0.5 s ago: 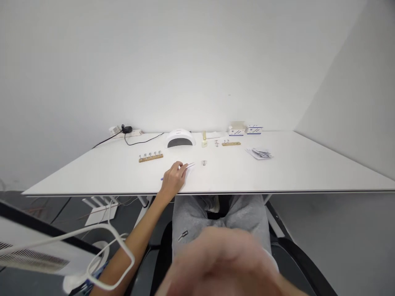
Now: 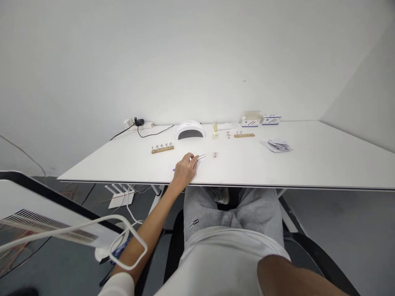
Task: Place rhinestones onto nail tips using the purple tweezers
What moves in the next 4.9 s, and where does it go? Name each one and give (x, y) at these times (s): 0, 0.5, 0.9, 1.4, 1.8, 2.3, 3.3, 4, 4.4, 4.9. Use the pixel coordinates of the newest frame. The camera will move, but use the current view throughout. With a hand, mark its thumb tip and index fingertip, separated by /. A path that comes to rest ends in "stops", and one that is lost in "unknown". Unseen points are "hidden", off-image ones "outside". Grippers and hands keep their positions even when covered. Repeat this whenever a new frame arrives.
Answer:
purple tweezers: (191, 161) (191, 161) (190, 161) (183, 152) (187, 155) (191, 156) (195, 158) (195, 158) stops
left hand: (196, 160)/(199, 157) (196, 161)/(199, 157) (195, 160)/(197, 155) (186, 151)/(185, 151) (186, 151)/(187, 152) (195, 154)/(196, 153) (200, 158)/(200, 156) (199, 158)/(200, 156) (198, 157)/(198, 156) (197, 156)/(196, 156)

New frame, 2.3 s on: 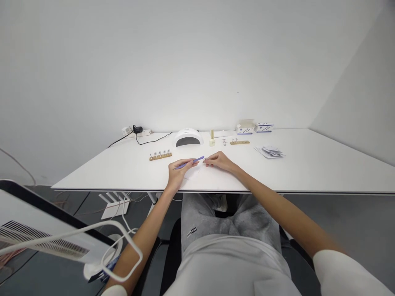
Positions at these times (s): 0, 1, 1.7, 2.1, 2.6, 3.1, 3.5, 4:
purple tweezers: (189, 163) (193, 165) (192, 165) (192, 165) (189, 165) (189, 165) (184, 160) (178, 158)
nail tip on small metal stand: (205, 162) (205, 163) (205, 163) (206, 162) (208, 158) (215, 159) stops
left hand: (193, 161)/(194, 160) (198, 165)/(198, 162) (197, 164)/(197, 163) (196, 164)/(196, 163) (195, 163)/(194, 162) (194, 163)/(193, 163) (183, 156)/(177, 152) (178, 160)/(182, 154)
right hand: (205, 161)/(206, 165) (205, 161)/(206, 164) (205, 162)/(207, 167) (206, 160)/(206, 164) (208, 160)/(210, 157) (215, 160)/(214, 159) (222, 148)/(219, 145) (192, 174)/(196, 161)

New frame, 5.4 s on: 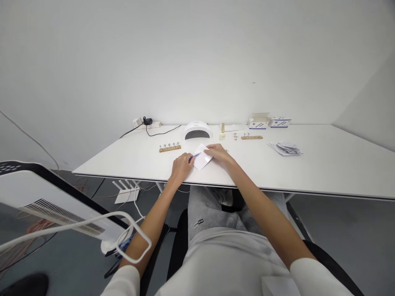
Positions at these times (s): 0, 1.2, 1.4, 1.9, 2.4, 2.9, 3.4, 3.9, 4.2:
purple tweezers: (190, 159) (189, 158) (189, 159) (189, 159) (189, 156) (189, 156) (192, 155) (203, 160) (204, 162)
nail tip on small metal stand: (227, 151) (227, 151) (227, 151) (227, 151) (227, 151) (227, 151) (226, 153) (215, 154) (216, 156)
left hand: (193, 157)/(194, 159) (193, 158)/(193, 158) (194, 158)/(193, 158) (193, 157)/(192, 159) (192, 155)/(192, 156) (192, 155)/(191, 155) (195, 154)/(195, 155) (205, 159)/(204, 161) (206, 161)/(205, 163)
right hand: (204, 152)/(202, 151) (204, 153)/(202, 152) (204, 153)/(201, 153) (204, 153)/(201, 154) (206, 152)/(202, 148) (234, 150)/(228, 144) (224, 153)/(225, 153) (216, 155)/(215, 153) (216, 155)/(216, 155)

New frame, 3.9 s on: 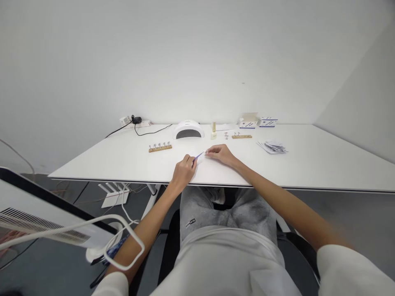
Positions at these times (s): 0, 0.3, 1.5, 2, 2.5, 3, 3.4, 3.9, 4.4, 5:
left hand: (196, 159)/(195, 161) (197, 160)/(196, 163) (196, 159)/(196, 157) (193, 154)/(188, 155) (194, 153)/(196, 154) (200, 159)/(202, 154) (200, 158)/(204, 156) stops

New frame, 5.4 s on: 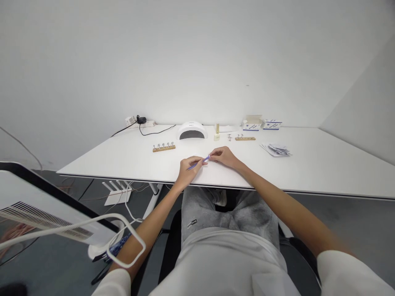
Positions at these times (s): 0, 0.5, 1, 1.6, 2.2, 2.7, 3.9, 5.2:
purple tweezers: (198, 163) (198, 165) (199, 165) (198, 161) (176, 149) (182, 157) (185, 159) (184, 160)
nail tip on small metal stand: (209, 158) (211, 155) (215, 151) (221, 151) stops
left hand: (204, 161)/(206, 161) (205, 162)/(207, 164) (204, 162)/(207, 163) (204, 160)/(201, 157) (179, 148)/(175, 142) (184, 155)/(185, 155) (187, 158)/(186, 160) (187, 158)/(186, 160)
right hand: (209, 158)/(209, 158) (211, 154)/(211, 154) (215, 149)/(216, 148) (227, 152)/(223, 144) (200, 157)/(201, 151) unknown

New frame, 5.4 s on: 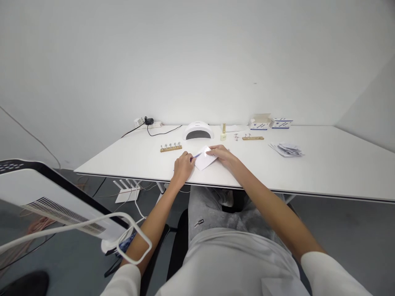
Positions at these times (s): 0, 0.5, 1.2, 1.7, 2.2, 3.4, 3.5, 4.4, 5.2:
right hand: (206, 154)/(204, 151) (206, 154)/(204, 151) (206, 156)/(204, 153) (207, 157)/(203, 154) (208, 155)/(204, 154) (207, 155)/(203, 154) (207, 155)/(203, 154) (207, 144)/(204, 142) (227, 155)/(225, 152)

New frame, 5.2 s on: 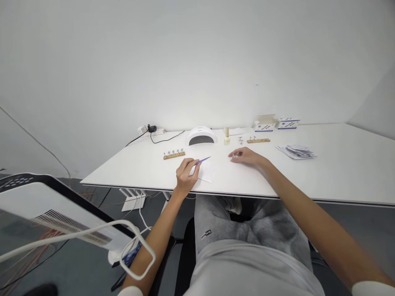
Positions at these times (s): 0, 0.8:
nail tip on small metal stand: (233, 157) (220, 159)
right hand: (232, 160)/(230, 157) (220, 160)/(221, 159)

